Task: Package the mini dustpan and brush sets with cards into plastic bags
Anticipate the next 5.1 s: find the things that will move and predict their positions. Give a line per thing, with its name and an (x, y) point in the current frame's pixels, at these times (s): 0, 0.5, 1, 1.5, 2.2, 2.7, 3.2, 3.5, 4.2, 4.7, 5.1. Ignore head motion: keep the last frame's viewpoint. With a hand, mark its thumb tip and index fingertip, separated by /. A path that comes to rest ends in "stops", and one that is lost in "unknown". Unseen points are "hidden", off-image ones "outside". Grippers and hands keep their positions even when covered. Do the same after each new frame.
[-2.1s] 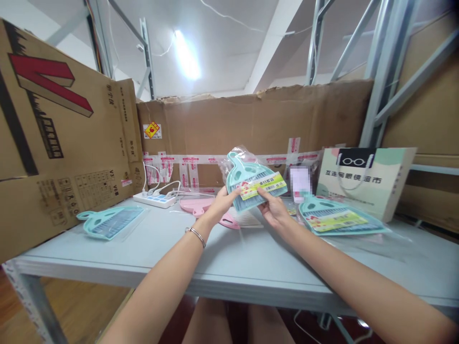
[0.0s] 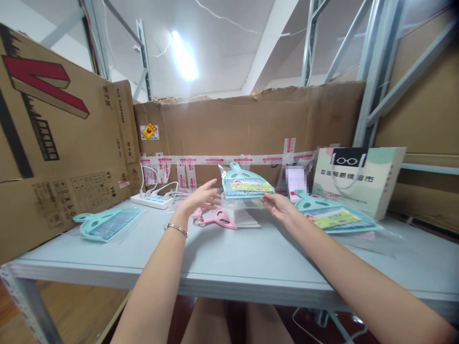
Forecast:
teal dustpan and brush set in clear bag: (245, 183) (239, 180) (240, 178) (266, 177) (322, 206) (331, 208) stops
pink mini dustpan: (199, 206) (199, 206) (199, 206) (199, 206) (190, 205) (201, 203) (237, 197) (238, 213) (193, 168) (184, 168) (225, 195)
pink mini brush with white bristles: (229, 219) (229, 219) (229, 219) (229, 219) (229, 219) (229, 219) (229, 219) (229, 219) (224, 218) (243, 215) (238, 204)
yellow-green product card: (250, 187) (242, 186) (241, 190) (271, 186) (327, 213) (338, 215) stops
left hand: (224, 194)/(222, 184) (227, 188)/(227, 186) (227, 192)/(214, 171) (229, 183)/(225, 178) (213, 200)/(214, 197) (198, 212)/(200, 211) (213, 190)/(220, 193) (226, 187)/(230, 184) (179, 175)/(178, 169) (171, 175)/(169, 170) (219, 178)/(223, 183)
right hand: (262, 195)/(267, 191) (253, 201)/(260, 180) (258, 192)/(266, 176) (291, 184)/(290, 174) (348, 203)/(353, 193) (257, 187)/(250, 185) (256, 184)/(258, 184) (245, 201)/(241, 199) (220, 215)/(220, 211) (226, 206)/(226, 203) (236, 180)/(235, 181)

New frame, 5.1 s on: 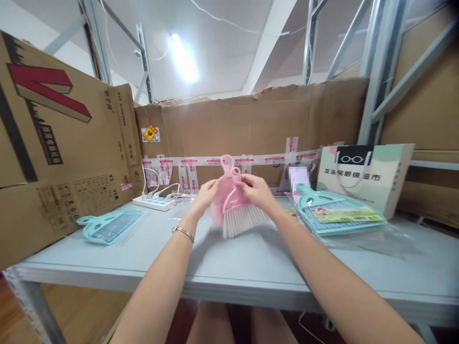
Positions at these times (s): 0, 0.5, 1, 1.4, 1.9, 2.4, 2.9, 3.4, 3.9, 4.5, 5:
pink mini dustpan: (225, 196) (241, 204) (241, 209) (243, 213) (237, 215) stops
pink mini brush with white bristles: (239, 205) (241, 207) (241, 209) (242, 211) (237, 213) (234, 215) stops
left hand: (220, 179)/(224, 184) (233, 188)/(237, 188) (238, 197)/(235, 197) (238, 198)/(240, 196) (235, 192)/(231, 199) (234, 190)/(231, 199) (234, 192)/(231, 201) (234, 193)/(232, 197) (234, 193)/(231, 203) stops
right hand: (236, 181)/(235, 182) (239, 180)/(250, 175) (236, 183)/(239, 190) (236, 187)/(239, 192) (232, 190)/(233, 195) (230, 191)/(235, 199) (231, 192)/(235, 199) (229, 190)/(233, 199) (229, 191)/(234, 199) (229, 192)/(234, 198) (229, 194)/(231, 196)

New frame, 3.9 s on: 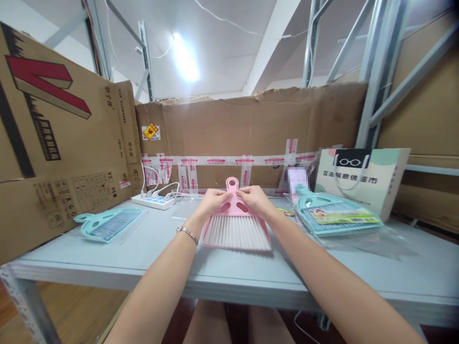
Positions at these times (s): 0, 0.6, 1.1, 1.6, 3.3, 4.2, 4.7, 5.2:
pink mini dustpan: (235, 217) (236, 217) (236, 218) (236, 218) (225, 192) (229, 182) (236, 184) (250, 186)
pink mini brush with white bristles: (235, 217) (236, 217) (236, 217) (236, 216) (223, 188) (225, 176) (228, 178) (244, 181)
yellow-green product card: (285, 212) (285, 212) (285, 212) (285, 212) (246, 181) (237, 186) (239, 186) (253, 185)
clear plastic bag: (184, 209) (184, 209) (184, 209) (184, 209) (184, 209) (184, 209) (184, 209) (210, 208)
left hand: (235, 193)/(231, 203) (235, 193)/(229, 204) (234, 193)/(228, 204) (235, 193)/(227, 205) (218, 180)/(220, 185) (233, 187)/(224, 176) (226, 183)/(224, 183) (217, 215)/(207, 211)
right hand: (230, 191)/(234, 199) (230, 192)/(235, 198) (230, 194)/(232, 196) (231, 193)/(233, 196) (247, 180)/(248, 180) (236, 184)/(239, 184) (235, 186)/(239, 183) (249, 187)/(253, 184)

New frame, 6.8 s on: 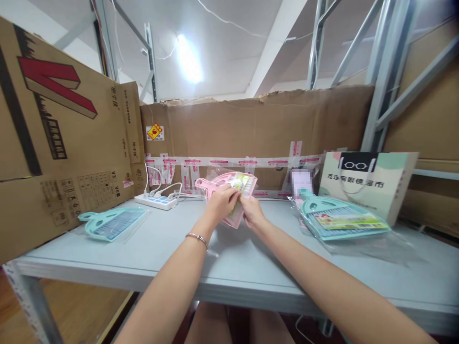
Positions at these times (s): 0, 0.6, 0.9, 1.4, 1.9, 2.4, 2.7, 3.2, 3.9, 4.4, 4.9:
pink mini dustpan: (231, 195) (243, 185) (244, 187) (233, 188) (240, 196) (234, 194) (235, 192) (236, 185) (244, 186) (231, 183) (233, 184)
pink mini brush with white bristles: (224, 185) (238, 181) (240, 183) (230, 182) (237, 191) (230, 189) (231, 189) (233, 181) (242, 183) (230, 179) (233, 181)
yellow-green product card: (239, 189) (248, 186) (249, 191) (238, 188) (247, 189) (237, 191) (238, 189) (236, 187) (246, 190) (236, 187) (230, 195)
clear plastic bag: (224, 191) (241, 181) (242, 181) (229, 178) (238, 189) (233, 190) (235, 192) (236, 187) (243, 189) (232, 188) (233, 188)
left hand: (237, 192)/(241, 195) (242, 196)/(232, 181) (239, 196)/(230, 180) (225, 183)/(218, 181) unknown
right hand: (235, 192)/(236, 189) (244, 186)/(247, 186) (257, 183)/(261, 185) (246, 184)/(249, 183) (253, 185)/(256, 188) (246, 195)/(246, 187) (248, 190)/(249, 189) (239, 197)/(242, 190) (242, 194)/(245, 193) (235, 194)/(242, 184) (246, 196)/(251, 196)

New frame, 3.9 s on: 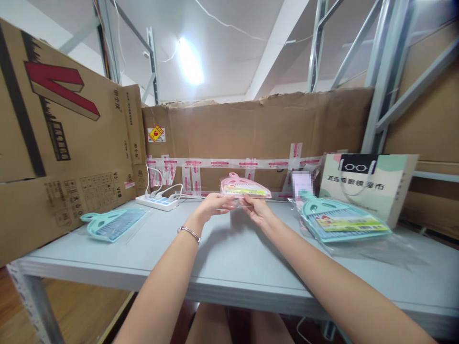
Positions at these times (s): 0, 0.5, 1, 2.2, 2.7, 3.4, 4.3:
pink mini dustpan: (244, 187) (232, 185) (234, 186) (236, 176) (236, 178) (225, 190) (239, 192)
pink mini brush with white bristles: (242, 184) (230, 181) (233, 183) (236, 175) (235, 176) (223, 187) (236, 191)
yellow-green product card: (246, 191) (236, 189) (231, 196) (235, 190) (234, 190) (232, 202) (261, 237)
clear plastic bag: (243, 191) (232, 190) (234, 189) (236, 179) (236, 180) (225, 194) hidden
left hand: (236, 195)/(235, 201) (223, 192)/(222, 190) (224, 197)/(222, 192) (218, 192)/(218, 185) (217, 193)/(216, 187) (209, 182)/(207, 182) unknown
right hand: (242, 195)/(245, 194) (235, 196)/(242, 186) (246, 197)/(251, 198) (249, 194)/(253, 194) (250, 194)/(252, 194) (258, 193)/(251, 193) (251, 195)/(255, 192)

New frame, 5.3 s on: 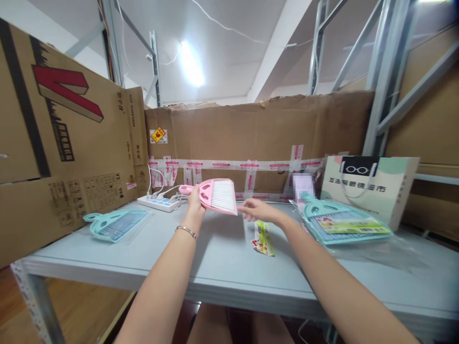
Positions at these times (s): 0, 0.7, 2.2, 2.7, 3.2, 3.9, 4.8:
teal dustpan and brush set in clear bag: (344, 219) (344, 219) (344, 219) (344, 219) (340, 218) (239, 198) (226, 190)
pink mini dustpan: (217, 195) (221, 196) (204, 193) (205, 211) (194, 210) stops
pink mini brush with white bristles: (214, 193) (218, 195) hidden (234, 218) stops
yellow-green product card: (263, 239) (265, 225) (268, 222) stops
yellow-green product card: (352, 226) (352, 226) (352, 226) (352, 226) (342, 226) (242, 206) (269, 213)
left hand: (200, 183)/(205, 184) (205, 182)/(212, 182) (209, 188)/(197, 182) (193, 210)/(195, 204) (201, 196)/(204, 194) (227, 189)/(225, 187) (209, 185)/(204, 190)
right hand: (241, 214)/(247, 210) (262, 222)/(264, 218) unknown

